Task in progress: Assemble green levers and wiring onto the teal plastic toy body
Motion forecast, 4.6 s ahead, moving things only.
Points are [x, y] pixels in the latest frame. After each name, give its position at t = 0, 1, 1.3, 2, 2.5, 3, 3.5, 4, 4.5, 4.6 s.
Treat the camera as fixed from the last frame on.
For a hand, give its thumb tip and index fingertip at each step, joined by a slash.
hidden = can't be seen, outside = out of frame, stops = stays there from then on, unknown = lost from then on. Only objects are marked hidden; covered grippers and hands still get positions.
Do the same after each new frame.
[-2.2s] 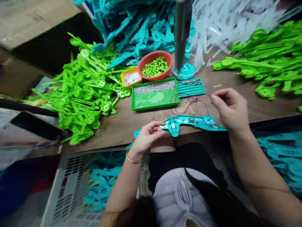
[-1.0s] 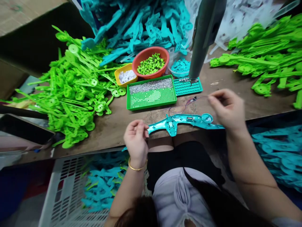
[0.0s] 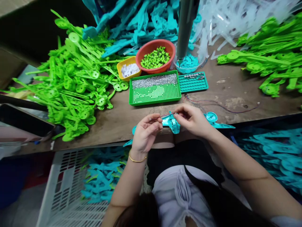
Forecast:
thin red and black wire: [198, 103] [201, 103] [201, 102] [204, 102] stops
left hand: [159, 123]/[159, 116] [166, 127]/[165, 117] [162, 125]/[162, 122] [166, 123]/[167, 123] [168, 124]/[168, 122] [159, 122]/[158, 124] [158, 121]/[157, 124] [156, 121]/[157, 123] [159, 122]/[161, 124] [163, 128]/[165, 130]
right hand: [174, 117]/[173, 116] [187, 120]/[186, 120] [191, 116]/[190, 115] [182, 119]/[182, 118] [184, 117]/[185, 117] [180, 123]/[177, 122] [180, 127]/[177, 127] [180, 123]/[179, 124] stops

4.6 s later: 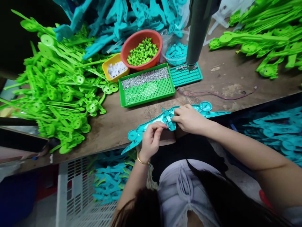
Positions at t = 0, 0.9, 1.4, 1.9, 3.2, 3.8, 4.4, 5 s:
teal plastic toy body: [169, 117] [167, 119] [167, 116] [179, 113] [182, 113] stops
thin red and black wire: [199, 94] [198, 95] [196, 93] [181, 101] [171, 108] stops
left hand: [159, 129]/[161, 130] [146, 115]/[148, 119] [134, 128]/[136, 128] [103, 129]/[104, 132] [101, 114]/[101, 105] [118, 124]/[116, 114] [91, 124]/[78, 119] [68, 132]/[68, 130]
right hand: [176, 121]/[175, 122] [175, 121]/[174, 121] [178, 109]/[173, 108] [197, 112]/[208, 92] [150, 113]/[153, 112] [152, 115]/[155, 114] [152, 118]/[154, 116] [152, 119]/[154, 117]

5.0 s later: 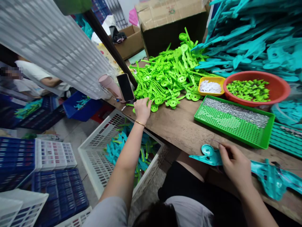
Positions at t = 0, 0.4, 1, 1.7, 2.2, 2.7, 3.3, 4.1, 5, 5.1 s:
teal plastic toy body: [272, 178] [272, 178] [301, 189] outside [299, 179] [294, 174] [298, 181] stops
thin red and black wire: [259, 163] [260, 164] [285, 172] [290, 173] [280, 166] [263, 162] [251, 160] [256, 162] [263, 169] [264, 170]
green plastic lever: [141, 105] [158, 118] [194, 145] [214, 141] [208, 143] [204, 145] [198, 142] [198, 142] [202, 145] [203, 145]
right hand: [220, 148]/[219, 146] [222, 148]/[220, 146] [245, 151]/[242, 150] [245, 150]/[240, 148] [238, 148]/[234, 147] [220, 148]/[216, 150] [207, 147]/[204, 146] [203, 153]/[198, 152] [209, 158]/[205, 157] [208, 157]/[205, 155]

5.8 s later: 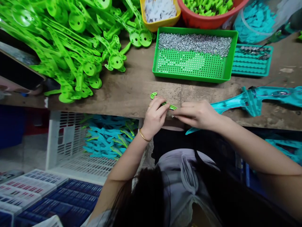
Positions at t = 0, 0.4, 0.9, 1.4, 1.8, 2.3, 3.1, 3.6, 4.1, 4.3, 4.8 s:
thin red and black wire: [226, 104] [227, 103] [227, 104] [228, 104] [226, 104] [226, 101] [232, 100] [231, 100] [232, 100] stops
left hand: [168, 109]/[172, 106] [167, 109]/[171, 106] [171, 105]/[170, 108] [171, 105]/[170, 108] [168, 106]/[168, 109] [168, 107]/[167, 109] [168, 106]/[168, 107] [175, 119]/[180, 115] [177, 119]/[183, 114] [178, 117]/[182, 113] [178, 115]/[182, 113]
right hand: [178, 116]/[172, 115] [184, 110]/[182, 112] [183, 113]/[181, 115] [183, 110]/[184, 111] [181, 111]/[182, 112] [180, 112]/[182, 113] [186, 119]/[185, 119] [186, 118]/[185, 118] [190, 116]/[190, 117] [190, 115]/[191, 116] [189, 114]/[189, 114]

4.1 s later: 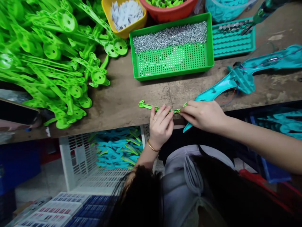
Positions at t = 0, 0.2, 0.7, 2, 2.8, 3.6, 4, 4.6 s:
right hand: [183, 113]/[184, 113] [182, 112]/[185, 112] [181, 111]/[182, 111] [183, 116]/[182, 115] [183, 116]/[183, 116] [183, 116]/[184, 115] [187, 111]/[187, 111] [197, 102]/[196, 103]

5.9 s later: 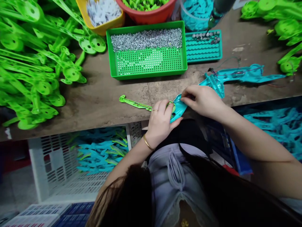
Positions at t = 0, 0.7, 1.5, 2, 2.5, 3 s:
right hand: [184, 99]/[182, 99] [186, 96]/[185, 97] [186, 96]/[185, 96] [187, 97]/[185, 97] [177, 100]/[177, 99] [192, 96]/[188, 97]

